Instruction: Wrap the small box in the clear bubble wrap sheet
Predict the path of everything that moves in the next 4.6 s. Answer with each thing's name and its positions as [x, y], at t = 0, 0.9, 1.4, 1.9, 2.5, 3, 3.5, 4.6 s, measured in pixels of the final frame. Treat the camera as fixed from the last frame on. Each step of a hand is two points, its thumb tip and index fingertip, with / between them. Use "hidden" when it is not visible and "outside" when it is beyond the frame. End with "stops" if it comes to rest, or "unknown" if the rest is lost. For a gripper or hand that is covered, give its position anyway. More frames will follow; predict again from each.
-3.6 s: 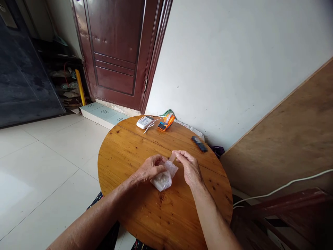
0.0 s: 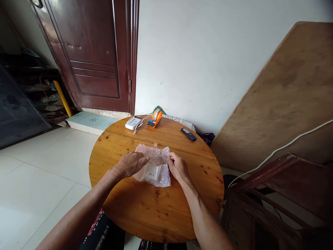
clear bubble wrap sheet: [154, 165] [151, 171] [154, 174] [153, 173] [153, 174] [152, 171] stops
small box with barcode label: [152, 173] [152, 173] [152, 173] [163, 167] [192, 165] stops
left hand: [152, 158]/[146, 165] [150, 181]/[151, 164] [163, 185]/[154, 154] [161, 185]/[153, 154] [162, 189]/[156, 160] [159, 186]/[154, 159] [145, 182]/[147, 168] [165, 195]/[163, 177]
right hand: [169, 159]/[165, 157] [169, 158]/[166, 156] [176, 152]/[174, 148] [165, 171]/[162, 160] [168, 165]/[164, 155] [163, 162]/[163, 154] [163, 161]/[163, 154] [190, 168]/[194, 158]

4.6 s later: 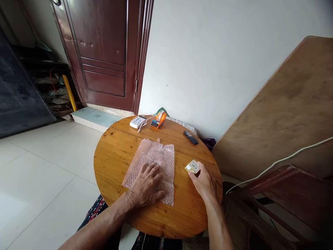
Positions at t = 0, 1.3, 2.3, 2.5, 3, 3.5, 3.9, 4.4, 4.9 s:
small box with barcode label: [193, 168] [156, 163] stops
left hand: [165, 194]/[164, 176] [147, 173]/[148, 168] [149, 177]/[151, 169] [148, 198]/[150, 185] [141, 189]/[147, 183] [141, 187]/[145, 184] [140, 186]/[144, 184] [141, 186]/[144, 183] [143, 183]/[146, 185]
right hand: [191, 170]/[196, 161] [158, 168]/[157, 155] [158, 168]/[159, 154] [159, 168]/[160, 154] [160, 169]/[160, 155] [158, 170]/[157, 156] [158, 170]/[158, 155] [158, 170]/[158, 155] [159, 167]/[159, 153]

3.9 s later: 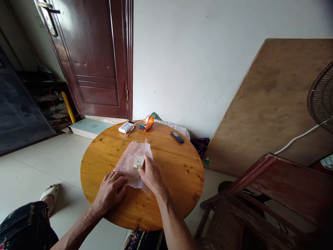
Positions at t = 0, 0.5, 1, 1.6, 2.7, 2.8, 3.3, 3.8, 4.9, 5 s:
clear bubble wrap sheet: [134, 165] [134, 165] [136, 161] [142, 153] [143, 155] [142, 156] [142, 154] [141, 154] [137, 154] [137, 154]
left hand: [124, 183]/[128, 182] [125, 184]/[128, 181] [125, 180]/[129, 182] [137, 156]/[138, 156] [139, 159]/[139, 158] [140, 158]/[140, 158] [138, 159]/[139, 159] [138, 158]/[139, 159] [127, 159]/[125, 156] [128, 159]/[126, 159]
right hand: [142, 168]/[142, 154] [142, 168]/[143, 154] [141, 165]/[142, 151] [144, 160]/[146, 157] [145, 157]/[148, 161] [145, 157]/[147, 160] [147, 155]/[148, 159] [144, 159]/[142, 158] [137, 162]/[137, 157] [137, 162]/[137, 157]

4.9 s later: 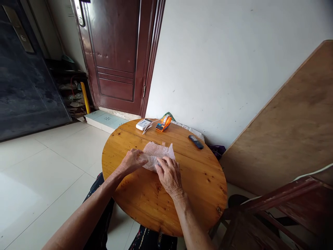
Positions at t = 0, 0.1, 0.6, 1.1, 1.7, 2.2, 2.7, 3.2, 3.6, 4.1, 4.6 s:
clear bubble wrap sheet: [157, 156] [157, 155] [159, 155] [167, 154] [166, 155] [166, 154] [164, 153] [167, 159] stops
left hand: [146, 159]/[143, 155] [146, 159]/[143, 158] [146, 159]/[140, 151] [157, 163]/[158, 164] [160, 163]/[161, 167] [160, 163]/[161, 166] [160, 164]/[160, 167] [160, 166]/[160, 166] stops
right hand: [157, 164]/[156, 159] [157, 164]/[156, 159] [157, 165]/[155, 158] [157, 164]/[159, 158] [161, 166]/[160, 156] [162, 166]/[160, 155] [164, 165]/[163, 153] [178, 166]/[186, 163] [174, 167]/[182, 161] [173, 168]/[175, 171] [169, 164]/[170, 167]

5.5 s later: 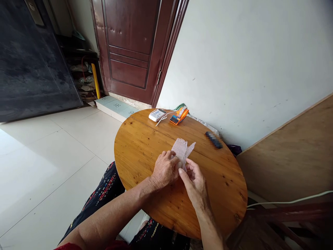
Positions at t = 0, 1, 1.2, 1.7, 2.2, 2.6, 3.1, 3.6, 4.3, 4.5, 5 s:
left hand: [176, 164]/[179, 164] [177, 166]/[179, 164] [175, 166]/[179, 161] [181, 165]/[178, 160] [176, 164]/[177, 158] [174, 166]/[178, 156] [175, 165]/[179, 159] [176, 166]/[181, 158] [176, 168]/[182, 162] [177, 169]/[185, 160] [177, 165]/[182, 160]
right hand: [180, 168]/[183, 159] [184, 169]/[179, 161] [181, 168]/[177, 161] [182, 169]/[175, 163] [183, 171]/[175, 161] [187, 165]/[185, 160] [184, 161]/[177, 160] [189, 160]/[184, 158] [187, 155]/[186, 154] [181, 151]/[182, 153] [181, 153]/[181, 152]

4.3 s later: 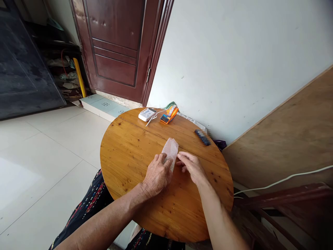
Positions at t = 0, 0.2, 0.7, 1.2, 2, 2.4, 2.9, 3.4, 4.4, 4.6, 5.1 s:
clear bubble wrap sheet: [170, 153] [170, 152] [172, 152] [171, 162] [169, 167] [170, 168] [167, 165] [168, 168] [165, 163] stops
left hand: [167, 169]/[172, 162] [167, 170]/[175, 160] [167, 165]/[172, 160] [166, 165]/[164, 147] [165, 173]/[167, 162] [168, 167]/[166, 163] [168, 163]/[163, 149] [167, 167]/[165, 149] [166, 158]/[164, 149] [166, 162]/[164, 150] [164, 170]/[168, 159]
right hand: [177, 154]/[176, 154] [171, 151]/[172, 153] [171, 153]/[171, 152] [174, 163]/[168, 159] [173, 169]/[170, 161] [170, 169]/[168, 163] [169, 163]/[167, 166] [170, 156]/[168, 158] [172, 157]/[167, 157] [171, 156]/[166, 156] [173, 153]/[170, 154]

